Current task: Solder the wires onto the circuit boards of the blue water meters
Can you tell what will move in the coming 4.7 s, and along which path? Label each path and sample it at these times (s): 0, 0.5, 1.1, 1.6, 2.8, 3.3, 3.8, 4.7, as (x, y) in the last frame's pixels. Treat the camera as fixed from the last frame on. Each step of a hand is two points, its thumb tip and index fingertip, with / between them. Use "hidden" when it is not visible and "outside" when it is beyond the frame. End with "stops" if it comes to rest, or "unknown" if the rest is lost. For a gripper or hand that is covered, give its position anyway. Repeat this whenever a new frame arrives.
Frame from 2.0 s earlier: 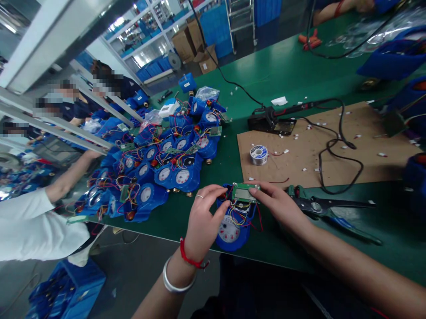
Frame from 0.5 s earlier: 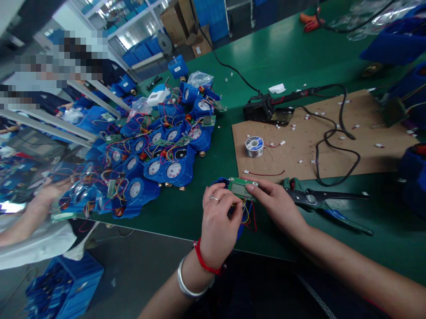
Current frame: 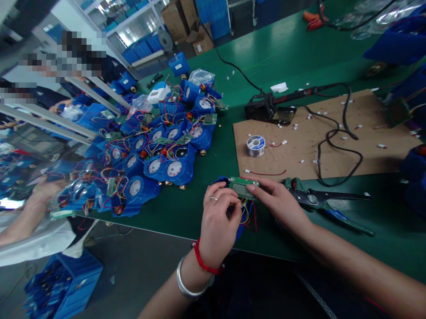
blue water meter with green circuit board: (242, 201) (241, 200) (241, 202) (238, 204) (231, 208) (236, 208) stops
small black-handled wire cutters: hidden (275, 201) (275, 201) (273, 204) (281, 209) (296, 201) (256, 208) (254, 206)
green and silver wire stripper: (314, 199) (314, 199) (318, 191) stops
left hand: (238, 202)/(242, 208) (233, 199)/(237, 200) (231, 198)/(234, 200) (229, 198)/(234, 197) (215, 192)/(219, 189) (230, 195)/(233, 195) stops
right hand: (248, 186)/(241, 178) (275, 184)/(265, 171) (330, 205)/(324, 182) (278, 228)/(275, 199) (296, 232)/(284, 205) (298, 211)/(286, 191) (265, 215)/(252, 201) (262, 214)/(251, 202)

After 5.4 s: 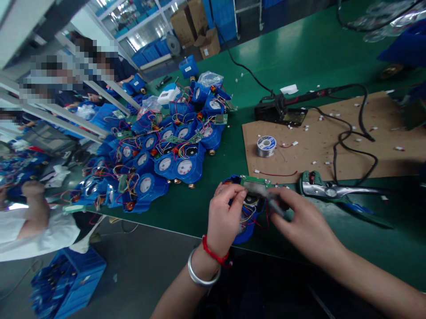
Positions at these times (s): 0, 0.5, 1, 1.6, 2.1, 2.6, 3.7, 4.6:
blue water meter with green circuit board: (248, 204) (248, 201) (252, 201) (256, 195) stops
small black-handled wire cutters: (272, 200) (301, 190) (281, 206) (285, 209) (287, 212) stops
black and red soldering iron: (309, 96) (309, 96) (309, 96) (309, 96) (309, 96) (373, 108) (339, 197) (341, 215)
left hand: (242, 192)/(247, 196) (243, 191)/(246, 196) (246, 193)/(248, 197) (251, 196)/(257, 191) (246, 194)/(255, 188) (247, 197)/(252, 189) stops
right hand: (290, 202)/(278, 190) (298, 200)/(295, 187) (284, 215)/(286, 197) (271, 199)/(263, 179) (302, 99)/(302, 101) (352, 102)/(360, 103) (312, 197)/(314, 192) (320, 215)/(317, 208)

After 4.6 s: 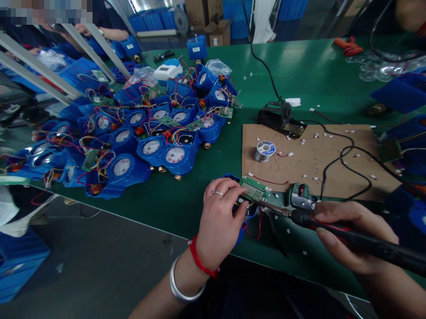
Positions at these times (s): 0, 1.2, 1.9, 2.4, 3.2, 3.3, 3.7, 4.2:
black and red soldering iron: (339, 233) (338, 251) (339, 252) (364, 219) (373, 137) (375, 125) (367, 129) (373, 130)
right hand: (316, 230)/(318, 222) (315, 246)/(316, 237) (314, 245)/(311, 236) (370, 216)/(370, 208) (333, 136)/(334, 133) (341, 126)/(338, 129) (350, 126)/(345, 131) (349, 127)/(348, 132)

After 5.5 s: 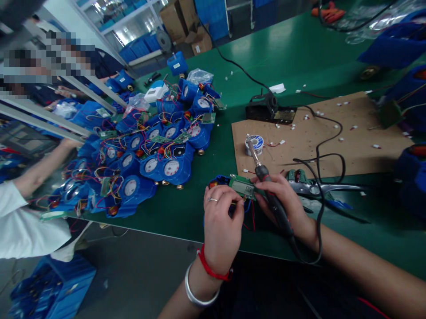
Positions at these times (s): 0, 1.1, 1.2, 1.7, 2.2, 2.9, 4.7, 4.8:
black and red soldering iron: (272, 198) (323, 212) (324, 216) (321, 216) (323, 216) (323, 216) (336, 216) (330, 220)
right hand: (261, 198)/(255, 187) (312, 217)/(307, 199) (307, 221)/(304, 208) (298, 215)/(298, 208) (297, 214)/(298, 209) (299, 216)/(299, 209) (317, 216)/(316, 205) (307, 220)/(305, 212)

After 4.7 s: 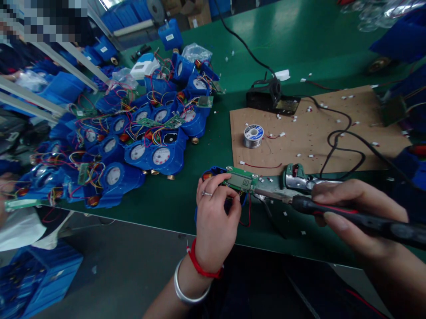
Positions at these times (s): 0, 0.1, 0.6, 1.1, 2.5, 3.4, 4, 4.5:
black and red soldering iron: (343, 215) (336, 220) (337, 209) (330, 217) (387, 93) (319, 114) (340, 95) (353, 87)
left hand: (233, 196)/(238, 199) (233, 196)/(239, 199) (230, 193)/(234, 196) (230, 192)/(233, 195) (229, 191)/(230, 196) (230, 191)/(232, 196) stops
right hand: (320, 215)/(321, 203) (309, 218)/(309, 210) (304, 208)/(305, 193) (302, 216)/(301, 207) (363, 86)/(356, 92) (301, 120)/(296, 114) (332, 86)/(325, 98) (338, 84)/(331, 97)

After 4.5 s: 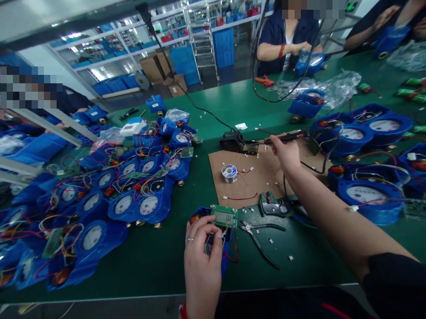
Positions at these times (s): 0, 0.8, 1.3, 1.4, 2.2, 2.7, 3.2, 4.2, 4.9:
black and red soldering iron: (283, 138) (296, 188) (296, 189) (296, 190) (299, 217) (294, 233) (289, 233) stops
right hand: (274, 137)/(273, 144) (276, 188)/(275, 187) (275, 190)/(273, 188) (274, 190)/(273, 188) (299, 217)/(295, 210) (280, 237)/(277, 229) stops

